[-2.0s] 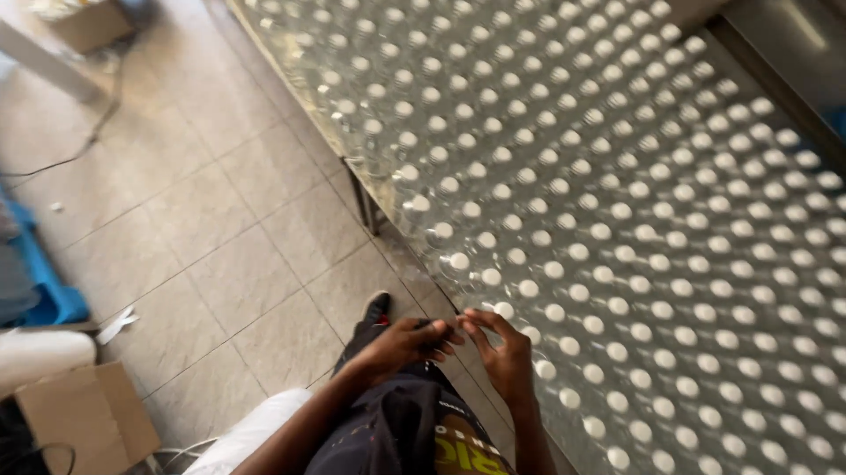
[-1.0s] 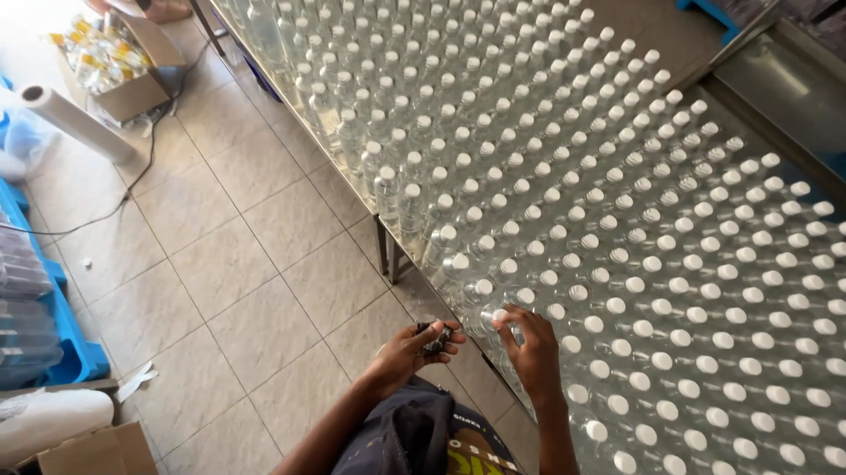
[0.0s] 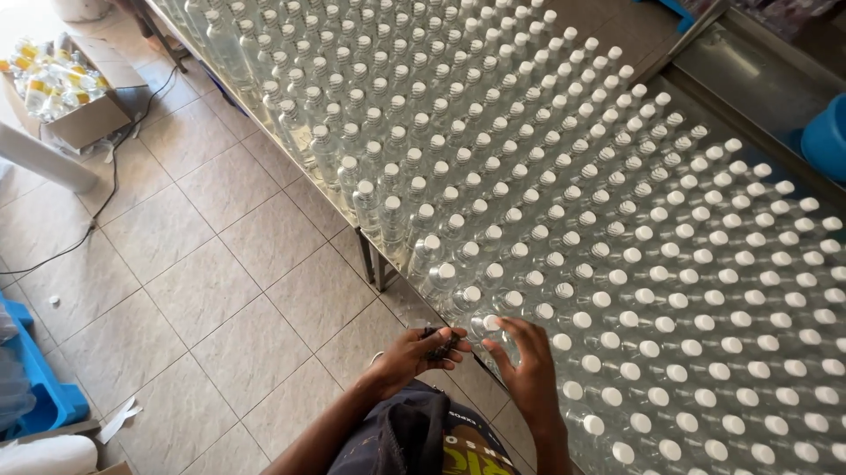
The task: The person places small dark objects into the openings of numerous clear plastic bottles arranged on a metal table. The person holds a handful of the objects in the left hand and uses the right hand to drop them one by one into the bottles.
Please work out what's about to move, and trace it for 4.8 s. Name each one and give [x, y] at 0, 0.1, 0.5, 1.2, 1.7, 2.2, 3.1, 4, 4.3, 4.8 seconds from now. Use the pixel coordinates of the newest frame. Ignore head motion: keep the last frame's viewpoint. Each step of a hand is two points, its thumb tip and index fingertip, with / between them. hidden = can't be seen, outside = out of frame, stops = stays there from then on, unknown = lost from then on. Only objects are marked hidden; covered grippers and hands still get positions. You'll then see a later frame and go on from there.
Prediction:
bunch of small dark bottle seals: [442, 343] [451, 350] [469, 374] [469, 366] [461, 357] [461, 357] [471, 375] [476, 379] [485, 383] [494, 390]
left hand: [447, 331]/[466, 335] [460, 341]/[478, 347] [488, 380]/[492, 394] [479, 351]/[491, 369] [469, 344]/[482, 359] [469, 344]/[483, 359] [489, 376]/[498, 390] [488, 365]/[500, 369] [495, 370]/[508, 373] [509, 378]/[521, 380]
right hand: [488, 346]/[498, 321] [471, 363]/[480, 337] [485, 379]/[490, 368] [534, 325]/[532, 314] [523, 343]/[526, 329] [520, 342]/[540, 312] [490, 382]/[496, 362] [581, 356]/[580, 341] [556, 358]/[550, 344] [542, 378]/[551, 369]

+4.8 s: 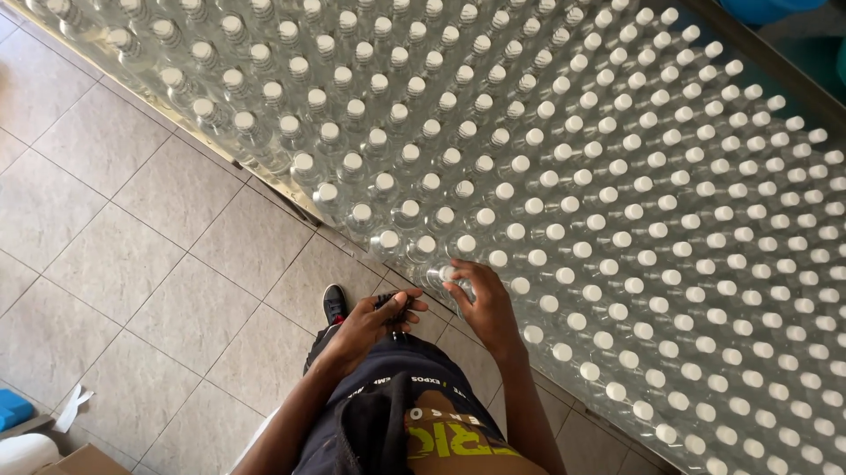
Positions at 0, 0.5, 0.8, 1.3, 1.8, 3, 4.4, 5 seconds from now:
bunch of small dark bottle seals: [393, 309] [405, 312] [408, 314] [413, 296] [403, 289] [421, 249] stops
left hand: [403, 294]/[422, 293] [414, 298]/[433, 295] [416, 297]/[433, 296] [418, 279]/[437, 294] [419, 285]/[431, 303] [426, 232]/[450, 231] [423, 235]/[445, 239] [428, 237]/[451, 240]
right hand: [443, 286]/[451, 276] [445, 292]/[458, 255] [442, 286]/[451, 253] [416, 300]/[426, 271] [421, 292]/[428, 274] [461, 248]/[470, 225] [497, 207]/[491, 195] [484, 224]/[485, 205]

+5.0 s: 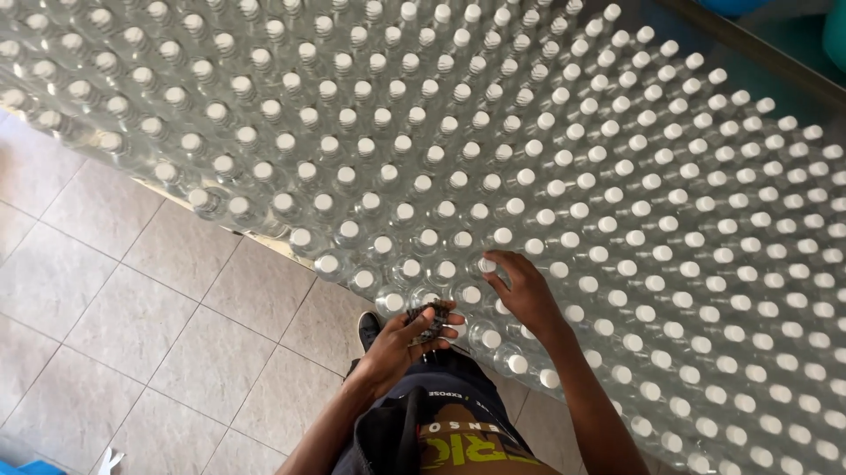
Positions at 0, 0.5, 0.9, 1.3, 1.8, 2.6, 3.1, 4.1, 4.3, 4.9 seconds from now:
left hand: [431, 311]/[454, 306] [424, 311]/[447, 305] [432, 311]/[454, 308] [450, 324]/[470, 333] [445, 318]/[466, 314] [435, 317]/[455, 313] [430, 315]/[452, 310] [444, 307]/[468, 309] [447, 312]/[471, 315] [436, 305]/[458, 303]
right hand: [486, 277]/[485, 257] [485, 277]/[484, 254] [477, 291]/[481, 264] [459, 327]/[460, 307] [503, 228]/[503, 211] [510, 237]/[499, 224] [508, 244]/[506, 240] [451, 319]/[448, 298] [452, 315]/[452, 300] [508, 217]/[501, 211]

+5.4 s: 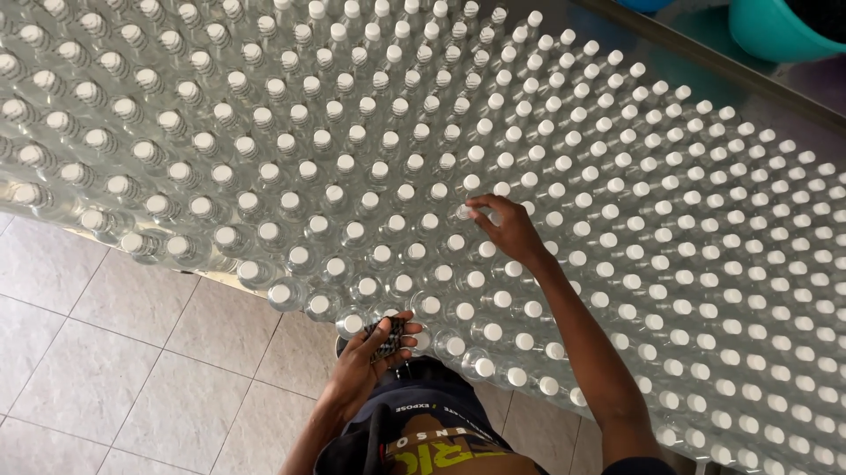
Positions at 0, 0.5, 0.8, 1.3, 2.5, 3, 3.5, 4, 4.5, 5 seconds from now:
bunch of small dark bottle seals: [387, 338] [399, 331] [405, 323] [422, 327] [404, 329] [397, 335] [379, 340] stops
left hand: [384, 322]/[409, 317] [398, 316]/[423, 312] [405, 311]/[428, 305] [426, 315]/[447, 321] [404, 314]/[426, 310] [396, 320]/[421, 314] [375, 326]/[401, 317] [378, 324]/[402, 316] [380, 326]/[404, 316] [372, 319]/[404, 311]
right hand: [471, 214]/[467, 204] [460, 221]/[458, 201] [448, 263]/[450, 247] [440, 312]/[434, 293] [471, 191]/[463, 168] [474, 193]/[463, 176] [474, 194]/[461, 184] [469, 188]/[461, 171] [475, 192]/[462, 180] [482, 207]/[474, 188]

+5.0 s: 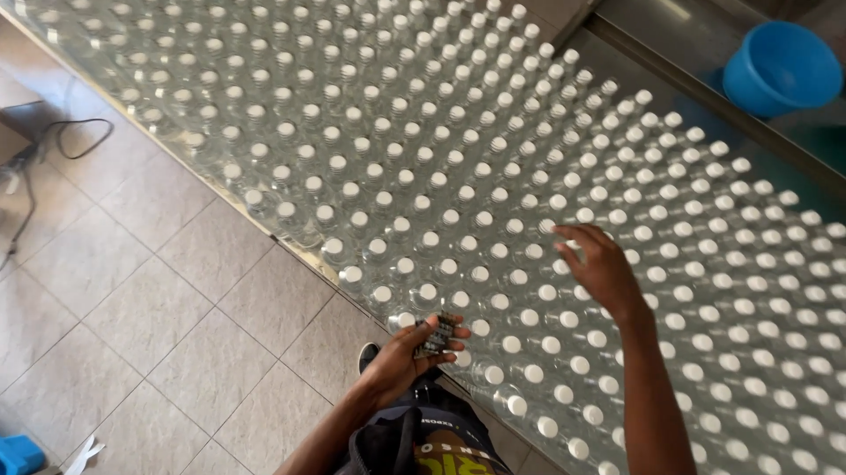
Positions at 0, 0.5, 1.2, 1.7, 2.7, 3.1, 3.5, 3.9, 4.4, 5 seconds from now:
bunch of small dark bottle seals: [435, 338] [429, 348] [430, 343] [443, 330] [485, 313] [499, 320] [477, 318] [466, 297] [463, 291] [479, 284]
left hand: [433, 317]/[461, 320] [434, 334]/[457, 343] [432, 327]/[455, 329] [442, 313]/[463, 314] [490, 298]/[511, 306] [502, 307]/[523, 319] [477, 303]/[496, 310] [464, 284]/[483, 293] [461, 279]/[479, 288] [479, 270]/[498, 281]
right hand: [558, 248]/[554, 229] [444, 340]/[443, 319] [577, 189]/[577, 181] [565, 201]/[570, 194] [492, 306]/[489, 289] [517, 307]/[514, 291] [582, 184]/[574, 182] [586, 162]/[580, 156] [577, 183]/[585, 182] [583, 184]/[586, 160]

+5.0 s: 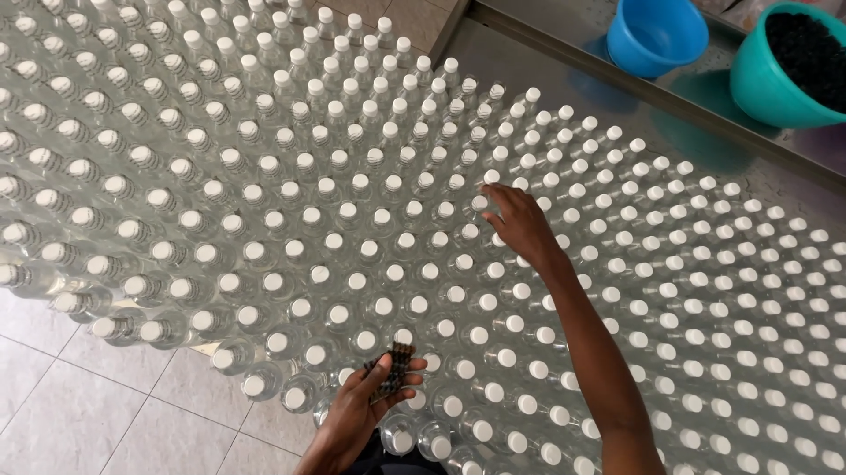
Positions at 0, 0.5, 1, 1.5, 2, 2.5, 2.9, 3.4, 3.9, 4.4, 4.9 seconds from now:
bunch of small dark bottle seals: [391, 372] [420, 359] [403, 368] [393, 376] [386, 376] [380, 375] [387, 370] [403, 349] [398, 364] [375, 371] [356, 376]
left hand: [386, 359]/[413, 358] [422, 343]/[447, 347] [399, 349]/[422, 347] [387, 357]/[411, 355] [379, 358]/[405, 355] [375, 357]/[398, 351] [380, 350]/[405, 346] [400, 334]/[428, 332] [398, 350]/[423, 341] unknown
right hand: [485, 215]/[481, 190] [440, 341]/[438, 319] [486, 209]/[481, 203] [498, 169]/[490, 160] [491, 180]/[495, 175] [494, 187]/[496, 176] [494, 184]/[489, 166] [420, 343]/[409, 313] [435, 306]/[431, 294] [509, 137]/[503, 126] [501, 154]/[507, 147]

